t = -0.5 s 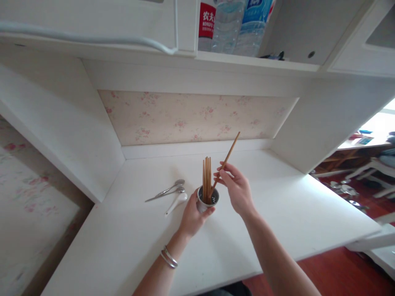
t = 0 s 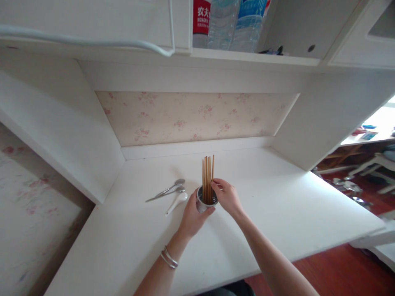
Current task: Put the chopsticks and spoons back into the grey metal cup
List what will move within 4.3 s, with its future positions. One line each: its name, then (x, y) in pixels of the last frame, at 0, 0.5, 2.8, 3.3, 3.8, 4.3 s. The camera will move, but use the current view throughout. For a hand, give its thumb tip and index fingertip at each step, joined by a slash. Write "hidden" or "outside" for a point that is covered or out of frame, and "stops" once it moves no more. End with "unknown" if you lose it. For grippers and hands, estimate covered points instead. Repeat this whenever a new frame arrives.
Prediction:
small metal spoon: (172, 192) (172, 192) (193, 183) (194, 181) (197, 182) (200, 188)
right hand: (213, 182)/(209, 182) (208, 204)/(212, 182) (209, 211)/(211, 187) (208, 210)/(210, 188) unknown

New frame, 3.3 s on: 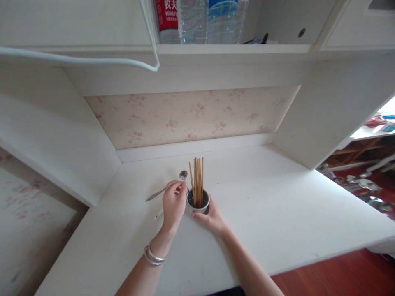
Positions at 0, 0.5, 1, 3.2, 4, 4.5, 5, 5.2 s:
small metal spoon: (185, 183) (187, 185) (190, 191) stops
large metal spoon: (159, 192) (159, 192) (159, 192) (206, 184) (205, 194) stops
white ceramic spoon: (159, 215) (159, 215) (159, 215) (159, 215) (159, 215) (159, 215) (169, 204) (168, 197)
left hand: (185, 183)/(186, 184) (186, 182)/(186, 183) (192, 196)/(188, 190) (201, 212)/(194, 192) (202, 213)/(194, 192) (193, 216)/(191, 196) (170, 206)/(171, 203) (169, 197)/(170, 201)

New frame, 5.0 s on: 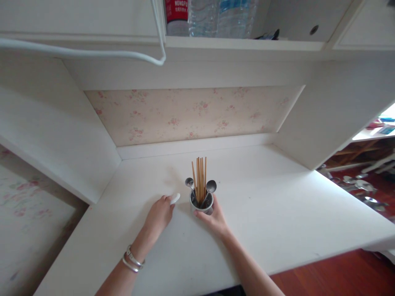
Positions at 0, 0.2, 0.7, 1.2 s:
white ceramic spoon: (172, 202) (171, 196) (199, 189) (204, 203)
left hand: (172, 205)/(173, 202) (172, 196)/(172, 199) (197, 186)/(196, 189) (201, 194)/(199, 193)

